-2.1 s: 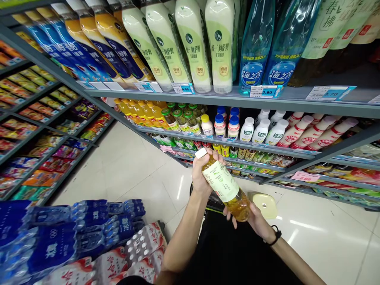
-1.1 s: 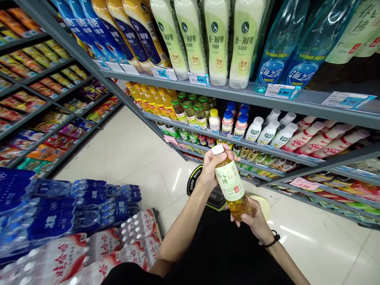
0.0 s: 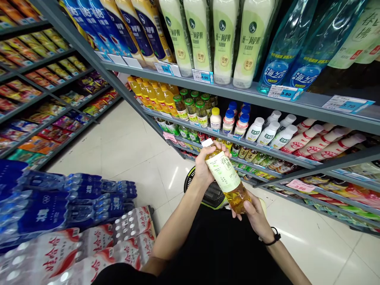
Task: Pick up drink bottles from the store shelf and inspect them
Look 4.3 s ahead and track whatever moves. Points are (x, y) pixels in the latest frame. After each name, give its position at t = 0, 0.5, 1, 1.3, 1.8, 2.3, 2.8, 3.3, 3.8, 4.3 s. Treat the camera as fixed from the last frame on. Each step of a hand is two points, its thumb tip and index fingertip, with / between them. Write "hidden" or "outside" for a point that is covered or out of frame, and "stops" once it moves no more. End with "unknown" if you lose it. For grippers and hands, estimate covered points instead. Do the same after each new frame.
tea bottle with pale green label: (227, 177) (228, 176) (229, 175) (229, 176) (229, 178) (223, 178) (215, 171) (188, 170) (188, 166) (200, 187)
left hand: (216, 148)/(219, 150) (217, 147)/(218, 151) (218, 147)/(220, 152) (223, 155)/(224, 151) (229, 161)/(226, 147) (225, 159)/(223, 151) (212, 143)/(215, 145) (185, 139)/(190, 141) (186, 143)/(197, 150) (198, 177)/(193, 179)
right hand: (242, 200)/(232, 197) (236, 200)/(246, 180) (236, 198)/(250, 181) (236, 200)/(243, 187) (244, 191)/(223, 207) (238, 192)/(229, 189) (224, 195)/(217, 189) (205, 190)/(183, 192) (184, 186)/(198, 180) (201, 201)/(208, 194)

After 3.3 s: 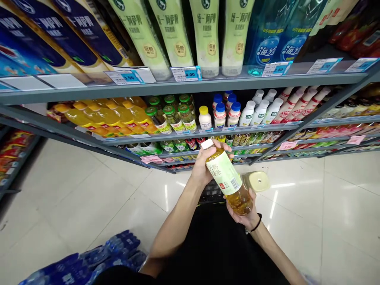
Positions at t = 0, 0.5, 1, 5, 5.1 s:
tea bottle with pale green label: (227, 178) (215, 174) (219, 188) (273, 138) (256, 154)
left hand: (216, 148)/(219, 148) (207, 152)/(217, 154) (214, 180)/(209, 185) (234, 144)/(240, 146) (235, 143)/(242, 138)
right hand: (249, 187)/(226, 201) (219, 195)/(230, 182) (226, 200)/(228, 190) (266, 141)/(272, 124) (252, 159)/(260, 140)

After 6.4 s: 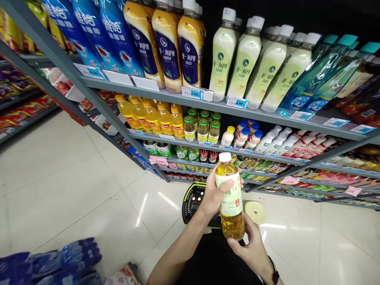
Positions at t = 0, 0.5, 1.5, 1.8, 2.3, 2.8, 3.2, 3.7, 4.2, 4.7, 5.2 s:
tea bottle with pale green label: (230, 198) (224, 201) (226, 200) (225, 199) (225, 199) (226, 200) (226, 201) (227, 201) (226, 202) (226, 203) (226, 206)
left hand: (234, 183)/(232, 162) (230, 187)/(230, 164) (232, 186)/(231, 162) (230, 186)/(229, 161) (230, 186)/(230, 166) (232, 186)/(230, 171) (233, 187)/(231, 172) (233, 188)/(231, 172) (233, 189)/(230, 173) (231, 191)/(231, 175) (231, 192)/(230, 177)
right hand: (227, 239)/(230, 217) (221, 243)/(225, 224) (221, 241)/(224, 217) (220, 241)/(223, 216) (221, 241)/(223, 216) (222, 242)/(223, 218) (222, 242)/(223, 217) (222, 242)/(223, 217) (222, 244)/(223, 219) (222, 245)/(224, 219) (221, 249)/(222, 224)

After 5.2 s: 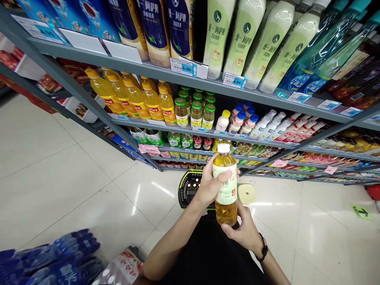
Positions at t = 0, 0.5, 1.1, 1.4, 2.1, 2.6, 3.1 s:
tea bottle with pale green label: (226, 186) (223, 183) (218, 174) (222, 171) (222, 174) (215, 172) (211, 179)
left hand: (233, 172)/(230, 158) (224, 165)/(223, 149) (203, 148)/(213, 145) (204, 145)/(215, 144) (203, 151)/(218, 140) (208, 153)/(210, 143) (201, 156)/(210, 143)
right hand: (221, 224)/(222, 203) (225, 224)/(217, 211) (225, 206)/(229, 193) (229, 201)/(240, 185) (239, 203)/(225, 205) (219, 203)/(226, 182) (223, 204)/(213, 198)

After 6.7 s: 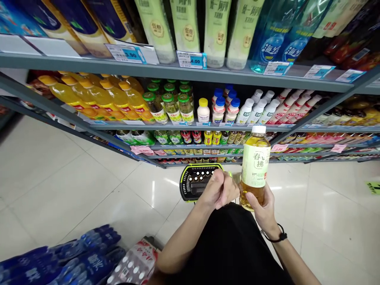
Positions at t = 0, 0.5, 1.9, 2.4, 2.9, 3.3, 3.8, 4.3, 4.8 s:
tea bottle with pale green label: (255, 169) (313, 143) (321, 157) (321, 157) (321, 157) (311, 166) (320, 171) (306, 168) (309, 167)
left hand: (219, 168)/(219, 201) (321, 210)/(292, 212) (312, 209)/(298, 197) unknown
right hand: (245, 190)/(249, 177) (298, 163)/(299, 155) (330, 181)/(317, 162) (330, 182)/(318, 164) (328, 179)/(318, 163) (308, 190)/(301, 171) (331, 200)/(304, 186) (299, 192)/(298, 171) (301, 183)/(310, 166)

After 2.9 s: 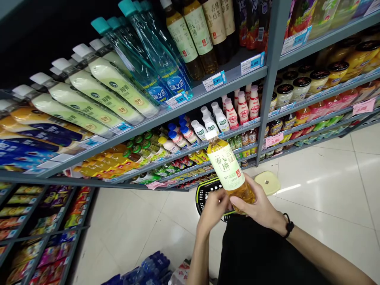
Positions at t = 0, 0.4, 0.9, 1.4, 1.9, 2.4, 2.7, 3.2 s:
tea bottle with pale green label: (229, 172) (220, 185) (220, 191) (221, 186) (224, 184) (218, 195) (221, 187) (230, 194)
right hand: (229, 198)/(228, 179) (223, 212)/(223, 188) (232, 224)/(225, 206) (232, 212)/(233, 185) (241, 197)/(240, 177) (235, 222)/(230, 209) (229, 213)/(231, 189) (250, 195)/(236, 223)

